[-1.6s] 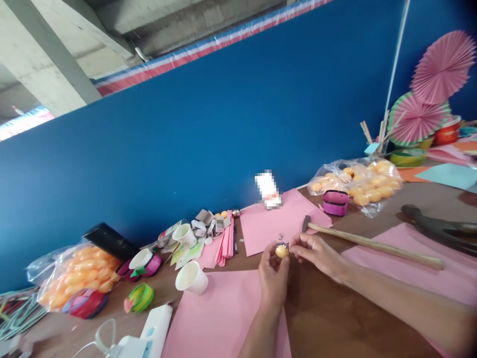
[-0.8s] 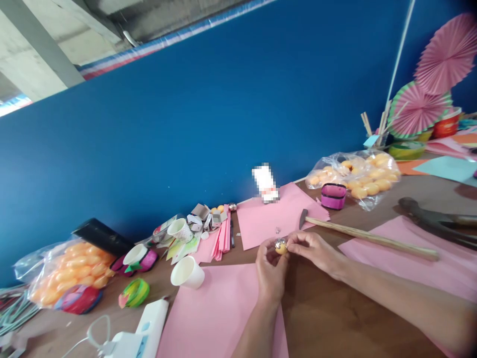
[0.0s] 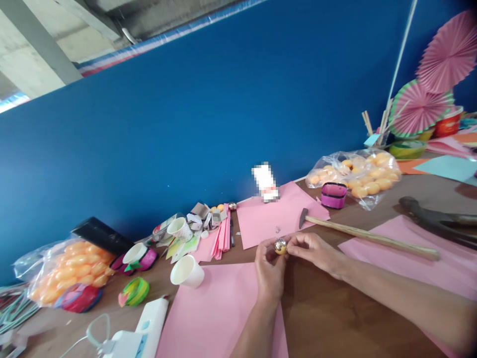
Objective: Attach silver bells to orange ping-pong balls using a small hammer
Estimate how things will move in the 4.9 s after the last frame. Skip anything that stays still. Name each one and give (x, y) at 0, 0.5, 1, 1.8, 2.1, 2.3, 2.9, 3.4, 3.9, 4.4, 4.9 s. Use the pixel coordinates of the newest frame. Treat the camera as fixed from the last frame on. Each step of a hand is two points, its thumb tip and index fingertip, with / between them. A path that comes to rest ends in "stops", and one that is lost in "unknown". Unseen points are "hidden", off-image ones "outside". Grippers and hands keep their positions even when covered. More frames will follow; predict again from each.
orange ping-pong ball with silver bells: (280, 247) (281, 248) (282, 249) (280, 245) (281, 245) (281, 243) (270, 243) (271, 242) (271, 243) (275, 243) (279, 244)
small silver bell: hidden hidden hidden hidden hidden hidden hidden hidden (282, 229) (283, 230) (286, 242)
left hand: (289, 252)/(279, 240) (289, 253)/(281, 242) (289, 253)/(281, 243) (282, 245)/(280, 240) (280, 246)/(279, 237) (283, 247)/(277, 234) (268, 242)/(267, 234) (268, 242)/(266, 235) (269, 242)/(268, 235) (278, 244)/(269, 234) (286, 248)/(275, 235)
right hand: (287, 247)/(289, 252) (288, 248)/(288, 250) (287, 248)/(290, 249) (288, 248)/(287, 244) (287, 250)/(281, 239) (287, 246)/(280, 236) (285, 230)/(278, 222) (276, 222)/(278, 227) (280, 222)/(280, 225) (286, 229)/(284, 231) (288, 242)/(289, 247)

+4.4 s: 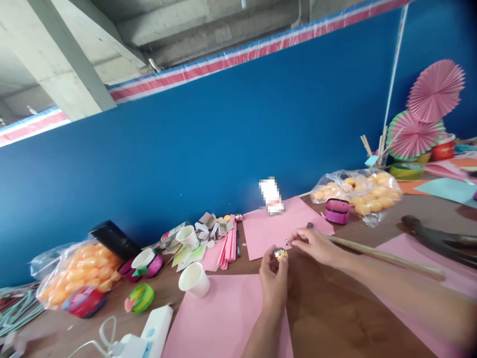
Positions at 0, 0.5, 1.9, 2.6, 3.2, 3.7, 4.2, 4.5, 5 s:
orange ping-pong ball with silver bells: (281, 255) (286, 256) (287, 258) (290, 261) (289, 261) (288, 259) (282, 257) (278, 255) (277, 254)
small hammer with light wooden handle: (373, 252) (373, 252) (373, 252) (373, 252) (373, 252) (373, 252) (373, 252) (373, 252) (363, 249)
small silver bell: (289, 242) (292, 254) (292, 259) (295, 261) (294, 262) (293, 260) hidden hidden hidden
left hand: (284, 255)/(276, 246) (292, 259)/(282, 247) (293, 265)/(285, 250) (294, 266)/(289, 252) (294, 267)/(289, 252) (294, 265)/(287, 250) (282, 254)/(279, 249) (275, 252)/(271, 244) (286, 257)/(273, 244)
right hand: (292, 241)/(290, 243) (294, 253)/(295, 259) (294, 259)/(297, 265) (295, 261)/(297, 265) (294, 261)/(298, 263) (292, 256)/(296, 260) (293, 252)/(291, 254) (293, 304)/(282, 308) (352, 244)/(348, 243)

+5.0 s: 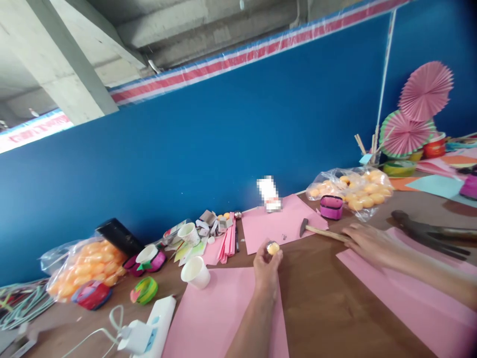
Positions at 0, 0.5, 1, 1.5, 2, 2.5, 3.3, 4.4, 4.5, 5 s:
small hammer with light wooden handle: (354, 242) (342, 245) (336, 267) (338, 270) (341, 261) (340, 268) (341, 278) (341, 272) (341, 270) (341, 275)
right hand: (344, 238)/(341, 236) (335, 240)/(338, 251) (332, 269)/(316, 250) (331, 269)/(316, 252) (335, 260)/(319, 243) (330, 259)/(316, 244) (324, 265)/(310, 251) (326, 262)/(312, 247) stops

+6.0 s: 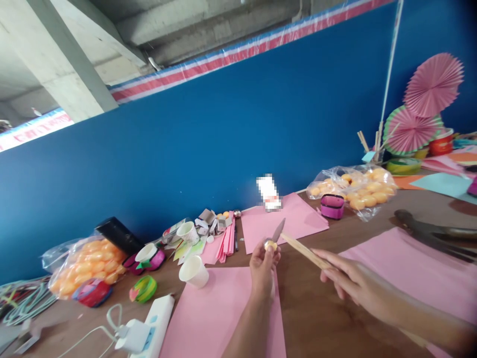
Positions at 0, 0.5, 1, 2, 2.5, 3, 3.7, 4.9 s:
orange ping-pong ball with silver bells: (271, 246) (270, 243) (268, 243) (269, 247) (275, 246) (298, 260) (299, 239) (296, 245)
small hammer with light wooden handle: (341, 278) (342, 276) (342, 274) (342, 281) (341, 265) (358, 248) (351, 244) (351, 247)
left hand: (270, 246)/(267, 237) (269, 245)/(268, 237) (264, 245)/(270, 242) (267, 246)/(264, 235) (278, 249)/(267, 235) (293, 267)/(300, 249) (247, 225)/(240, 212) (227, 326)/(207, 299)
right hand: (327, 265)/(313, 249) (326, 262)/(313, 247) (325, 262)/(312, 246) (325, 264)/(310, 250) (332, 258)/(319, 241) (364, 247)/(345, 236) (364, 268)/(344, 247) (309, 260)/(295, 242)

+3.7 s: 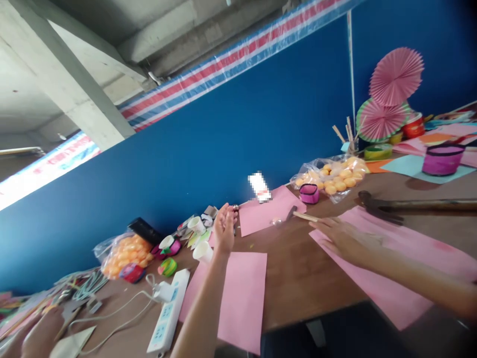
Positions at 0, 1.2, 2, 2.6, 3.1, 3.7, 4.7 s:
left hand: (230, 213)/(228, 205) (227, 288)/(213, 273) (271, 237)/(269, 225) (276, 230)/(275, 219) (280, 227)/(277, 219) stops
right hand: (320, 237)/(308, 224) (286, 238)/(275, 225) (281, 224)/(277, 218) stops

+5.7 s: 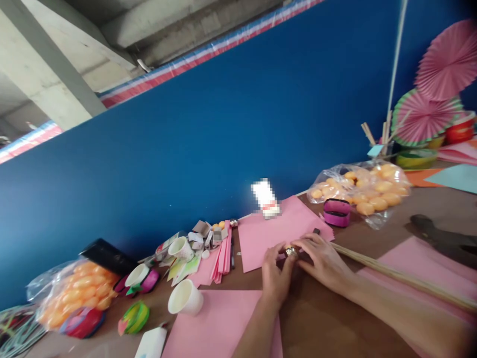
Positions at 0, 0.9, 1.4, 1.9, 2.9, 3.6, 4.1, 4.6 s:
orange ping-pong ball with silver bells: (291, 252) (291, 252) (290, 251) (266, 244) (268, 244) (269, 245) (272, 245) (273, 246)
left hand: (292, 256)/(286, 243) (286, 253)/(288, 242) (293, 256)/(289, 244) (266, 244)/(265, 237) (269, 243)/(268, 237) (270, 244)/(268, 238) (274, 246)/(266, 234) (279, 249)/(271, 236)
right hand: (301, 257)/(291, 245) (296, 258)/(293, 247) (298, 259)/(291, 246) (296, 267)/(292, 268) (291, 252)/(291, 258) (291, 254)/(291, 260) (299, 247)/(294, 249) (300, 247)/(296, 248)

